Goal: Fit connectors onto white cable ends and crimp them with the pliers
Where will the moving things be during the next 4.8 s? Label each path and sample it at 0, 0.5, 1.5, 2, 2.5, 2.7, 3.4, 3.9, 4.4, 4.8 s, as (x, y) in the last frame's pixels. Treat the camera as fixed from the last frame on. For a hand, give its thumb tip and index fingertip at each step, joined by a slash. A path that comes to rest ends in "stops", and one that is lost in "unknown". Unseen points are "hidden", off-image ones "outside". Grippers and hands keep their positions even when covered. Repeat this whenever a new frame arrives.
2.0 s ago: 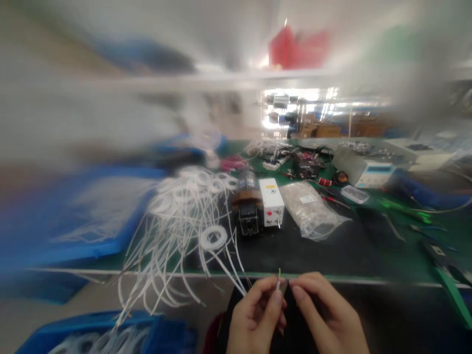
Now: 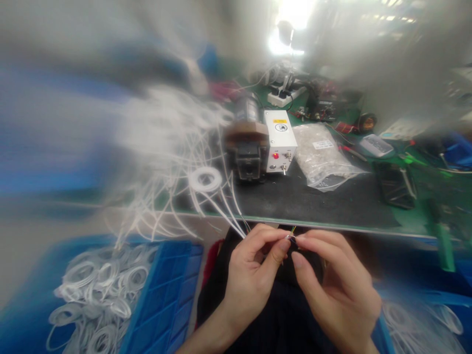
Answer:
coiled white cable: (288, 238) (289, 242) (284, 239) (283, 239) (286, 239) (267, 259) (267, 251) (279, 238) (278, 238) (262, 254)
left hand: (288, 242)/(294, 237) (289, 245)/(294, 244) (283, 240)/(287, 249) (282, 242)/(287, 250) (284, 246)/(289, 252) (287, 248)/(292, 252) (285, 244)/(289, 246) (277, 238)/(281, 245) (276, 239)/(279, 250) (280, 247)/(283, 252)
right hand: (298, 255)/(297, 244) (292, 244)/(295, 251) (286, 246)/(287, 253) (286, 244)/(287, 250) (293, 245)/(294, 240) (294, 241)/(296, 249) (290, 236)/(293, 244) (283, 249)/(286, 240) (279, 246)/(283, 256) (288, 245)/(290, 252)

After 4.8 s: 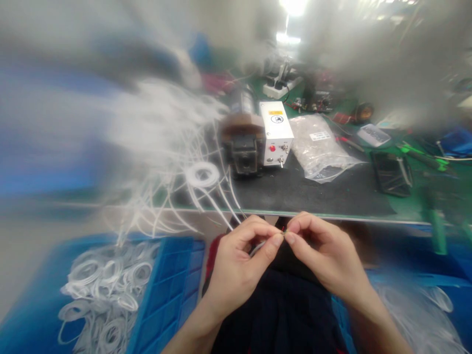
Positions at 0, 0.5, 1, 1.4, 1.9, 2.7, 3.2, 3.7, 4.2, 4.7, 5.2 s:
coiled white cable: (260, 245) (263, 244) (268, 242) (267, 241) (267, 239) (267, 239) (269, 236) (269, 233) (271, 233) (270, 236) (278, 226)
left hand: (278, 238)/(281, 242) (281, 237)/(285, 242) (285, 238)/(286, 243) (282, 239)/(285, 244) (283, 234)/(284, 242) (282, 236)/(285, 241) (283, 234)/(286, 238) (287, 229)/(288, 236) (287, 228)/(290, 233) (289, 231)/(291, 238) (294, 222)/(296, 229)
right hand: (286, 235)/(288, 242) (290, 233)/(293, 241) (288, 235)/(287, 236) (290, 230)/(293, 240) (291, 233)/(292, 236) (290, 234)/(291, 234) (293, 229)/(294, 239) (292, 223)/(295, 236) (295, 224)/(297, 234) (294, 223)/(298, 235) (301, 219)/(302, 227)

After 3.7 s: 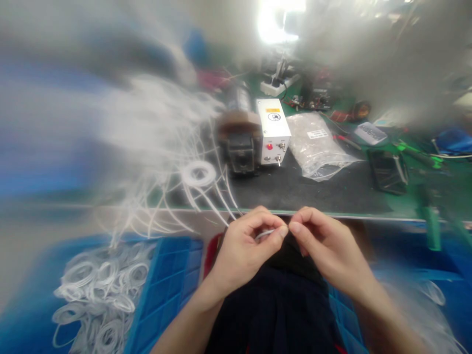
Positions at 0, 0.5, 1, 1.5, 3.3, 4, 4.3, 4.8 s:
coiled white cable: (266, 233) (268, 232) (267, 236) (275, 225) (320, 194) (325, 201) stops
left hand: (284, 229)/(285, 236) (285, 227)/(287, 232) (287, 231)/(288, 238) (291, 221)/(293, 228) (344, 195)/(341, 200) (345, 202)/(346, 209) stops
right hand: (289, 223)/(292, 235) (293, 224)/(295, 233) (292, 223)/(295, 234) (299, 218)/(300, 227) (423, 224)/(450, 222) (351, 199)/(349, 208) (354, 200)/(352, 208) (418, 210)/(454, 203)

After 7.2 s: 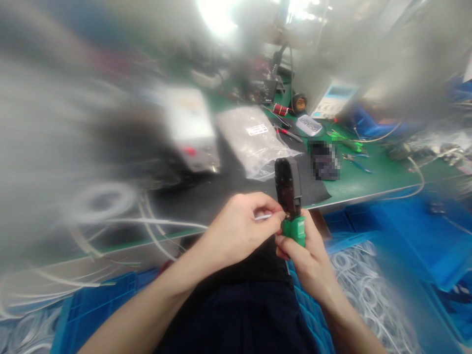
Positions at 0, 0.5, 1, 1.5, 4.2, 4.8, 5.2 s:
coiled white cable: (263, 216) (263, 217) (261, 218) (260, 219) (172, 224) (177, 226) (178, 228)
green-handled crimping pliers: (292, 211) (294, 212) (295, 212) (297, 213) hidden (354, 192) (354, 192)
left hand: (282, 216)/(286, 220) (283, 217)/(286, 221) (284, 218)/(286, 222) (283, 219)/(285, 223) (224, 222)/(226, 223) (236, 222)/(239, 231) (238, 222)/(241, 232)

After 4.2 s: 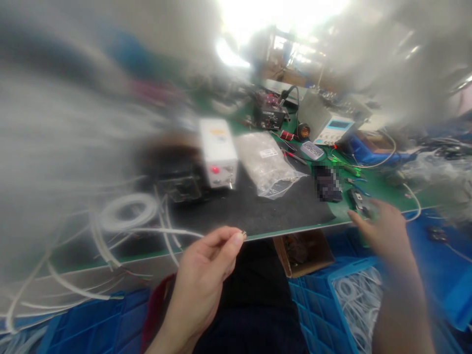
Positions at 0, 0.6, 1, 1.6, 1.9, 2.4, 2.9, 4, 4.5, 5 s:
coiled white cable: (198, 235) (201, 237) (202, 239) (242, 259) (241, 260) (242, 259) (243, 260) (237, 266) (238, 271) (226, 250)
small clear connector: hidden hidden (284, 200) (271, 240) (271, 238) (269, 238) (268, 241) (264, 247) (262, 253) (234, 239)
left hand: (243, 235)/(243, 236) (254, 235)/(255, 245) (256, 236)/(257, 246) (262, 243)/(266, 251) (262, 244)/(266, 254) (264, 242)/(268, 255) (265, 245)/(267, 256) (262, 252)/(265, 256) (265, 258)/(250, 264) (234, 250)/(227, 256)

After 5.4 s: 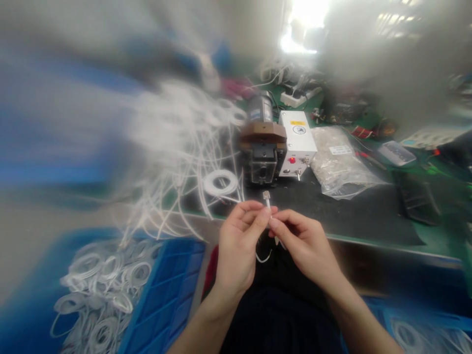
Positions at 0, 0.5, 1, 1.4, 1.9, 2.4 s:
small clear connector: (266, 197) (267, 201) (263, 201) (261, 186) stops
left hand: (270, 210)/(263, 207) (265, 202)/(268, 200) (257, 200)/(258, 191) (253, 206)/(249, 199) stops
right hand: (270, 221)/(268, 230) (269, 227)/(268, 240) (264, 217)/(266, 230) (260, 197)/(260, 203) (260, 194)/(259, 200) (259, 188)/(258, 193)

